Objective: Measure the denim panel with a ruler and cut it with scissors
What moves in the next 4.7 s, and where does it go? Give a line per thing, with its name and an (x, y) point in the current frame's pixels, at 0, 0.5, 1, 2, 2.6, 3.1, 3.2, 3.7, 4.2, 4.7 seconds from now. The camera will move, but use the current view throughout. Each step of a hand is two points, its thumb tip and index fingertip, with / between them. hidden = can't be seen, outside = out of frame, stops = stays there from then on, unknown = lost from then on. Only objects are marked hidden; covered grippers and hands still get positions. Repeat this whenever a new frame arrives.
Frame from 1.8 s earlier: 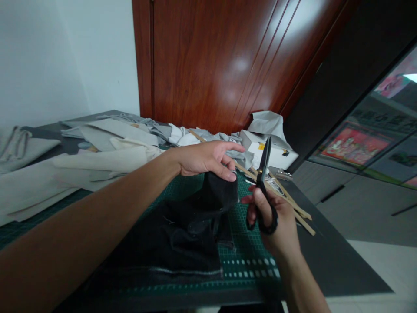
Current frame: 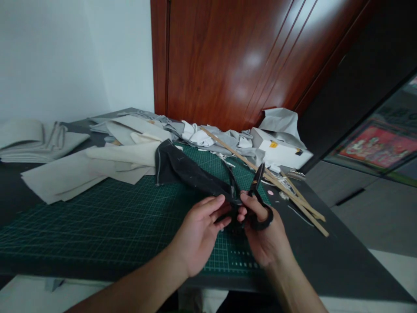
black tailor's scissors: (254, 197) (263, 205) (270, 194) (281, 182) (274, 179) (277, 182) (278, 184) (270, 182) (257, 180) (242, 193)
dark denim panel: (194, 177) (209, 176) (210, 170) (210, 170) (211, 173) (211, 171) (212, 171) (207, 174) (209, 165) (202, 136)
left hand: (225, 195)/(227, 198) (248, 182)/(250, 181) (245, 180)/(245, 173) (247, 173)/(245, 170) (250, 177)/(256, 177) (248, 178)/(245, 172) (249, 177)/(247, 171) (253, 186)/(253, 181) (250, 173)/(243, 173) (231, 142)/(220, 126)
right hand: (241, 193)/(244, 195) (247, 205)/(248, 208) (266, 193)/(258, 192) (259, 188)/(267, 181) (254, 187)/(260, 178) (254, 189)/(262, 182) (255, 190)/(264, 182) (250, 193)/(257, 184) (237, 194)/(244, 186) (238, 213)/(230, 198)

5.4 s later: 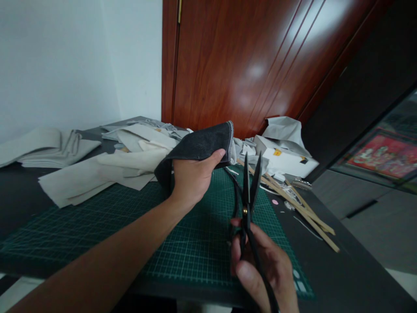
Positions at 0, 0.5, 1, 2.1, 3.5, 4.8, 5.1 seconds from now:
black tailor's scissors: (246, 223) (236, 226) (231, 230) (237, 215) (237, 215) (237, 219) (238, 218)
dark denim panel: (195, 148) (192, 150) (191, 151) (199, 163) stops
left hand: (226, 150)/(215, 142) (222, 151)/(213, 146) (219, 153)/(212, 147) (233, 166)/(228, 175) (234, 169)/(230, 178) (237, 170)/(232, 168) (240, 172)/(236, 166)
right hand: (234, 268)/(232, 223) (229, 272)/(226, 233) (225, 276)/(223, 240) (230, 246)/(225, 222) (224, 239)/(225, 224) (222, 240)/(226, 229) (221, 242)/(226, 228)

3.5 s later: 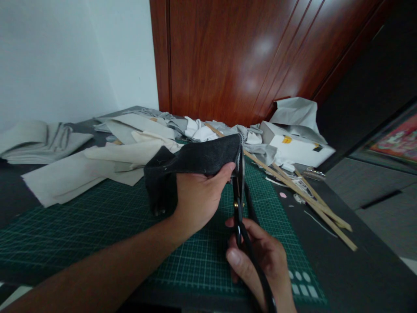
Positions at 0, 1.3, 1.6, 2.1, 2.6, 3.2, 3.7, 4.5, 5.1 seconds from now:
black tailor's scissors: (238, 217) (237, 220) (239, 220) (243, 221) (244, 220) (244, 220) (248, 220) stops
dark denim panel: (192, 162) (187, 160) (188, 160) (193, 163) (196, 163) (197, 163) (201, 168) stops
left hand: (233, 163)/(229, 173) (237, 164)/(231, 162) (241, 166)/(235, 159) (246, 174)/(241, 160) (247, 177)/(242, 165) (248, 178)/(241, 162) (252, 188)/(250, 179) (252, 188)/(250, 176) (253, 193)/(249, 184)
right hand: (221, 249)/(224, 226) (219, 246)/(225, 231) (218, 249)/(225, 230) (224, 251)/(229, 230) (226, 247)/(229, 232) (224, 247)/(229, 234) (229, 248)/(233, 231) (229, 246)/(234, 233) (231, 243)/(235, 230)

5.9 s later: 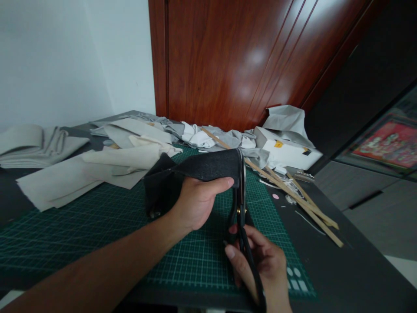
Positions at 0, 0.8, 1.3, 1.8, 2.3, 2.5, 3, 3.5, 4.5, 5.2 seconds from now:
black tailor's scissors: (240, 221) (242, 219) (244, 220) (244, 220) (244, 221) (243, 221) (243, 220) (239, 222) (229, 228) (227, 225)
dark denim panel: (192, 170) (196, 175) (196, 177) (196, 178) (196, 178) (196, 178) (192, 176) (186, 169) (181, 166) (187, 171)
left hand: (238, 181)/(231, 158) (245, 196)/(243, 185) (245, 201)/(242, 205) (244, 201)/(242, 207) (243, 200)/(245, 209) (244, 200)/(246, 209) (243, 188)/(240, 183) (221, 167)/(214, 151) (219, 152)/(211, 145) unknown
right hand: (224, 245)/(227, 233) (224, 241)/(229, 228) (229, 242)/(232, 228) (227, 241)/(231, 231) (228, 241)/(230, 233) (227, 240)/(231, 233) (226, 241)/(230, 233) (223, 244)/(226, 235) (211, 258)/(216, 243) (207, 261)/(213, 242)

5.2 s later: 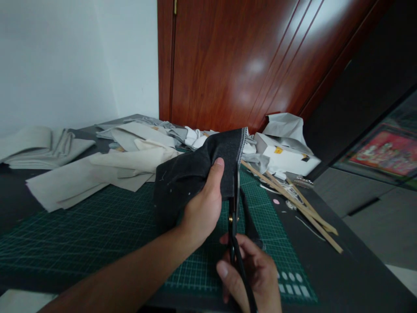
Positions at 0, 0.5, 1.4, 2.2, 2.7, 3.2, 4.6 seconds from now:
black tailor's scissors: (233, 228) (236, 224) (238, 224) (240, 225) (241, 223) (243, 221) (252, 217)
dark denim panel: (196, 175) (200, 178) (202, 182) (202, 182) (203, 184) (204, 186) (207, 191)
right hand: (215, 262)/(218, 245) (218, 256)/(221, 238) (222, 253)/(222, 240) (220, 249)/(223, 241) (220, 249)/(224, 238) (225, 247)/(227, 235) (235, 241)/(237, 233)

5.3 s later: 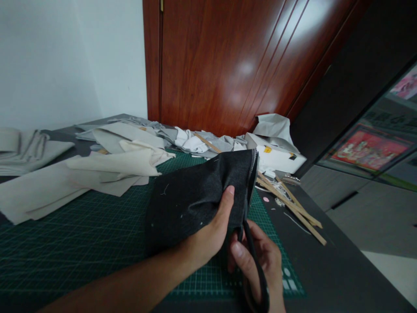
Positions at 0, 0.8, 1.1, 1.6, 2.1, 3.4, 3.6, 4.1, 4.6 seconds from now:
black tailor's scissors: (245, 217) (246, 218) (246, 218) (245, 219) (245, 219) (224, 232) stops
dark denim panel: (197, 195) (197, 195) (197, 195) (196, 195) (196, 194) (180, 172) (180, 172) (180, 168) (185, 166)
left hand: (232, 187)/(234, 195) (234, 190)/(234, 194) (234, 191)/(233, 193) (232, 189)/(233, 192) (232, 187)/(231, 188) (220, 166)/(217, 163) (223, 168)/(219, 167) stops
right hand: (228, 244)/(234, 243) (225, 242)/(231, 232) (227, 237)/(231, 230) (226, 238)/(230, 231) (225, 239)/(230, 233) (205, 266)/(210, 250) (206, 267)/(210, 249) (206, 269)/(211, 250) (202, 272)/(208, 247)

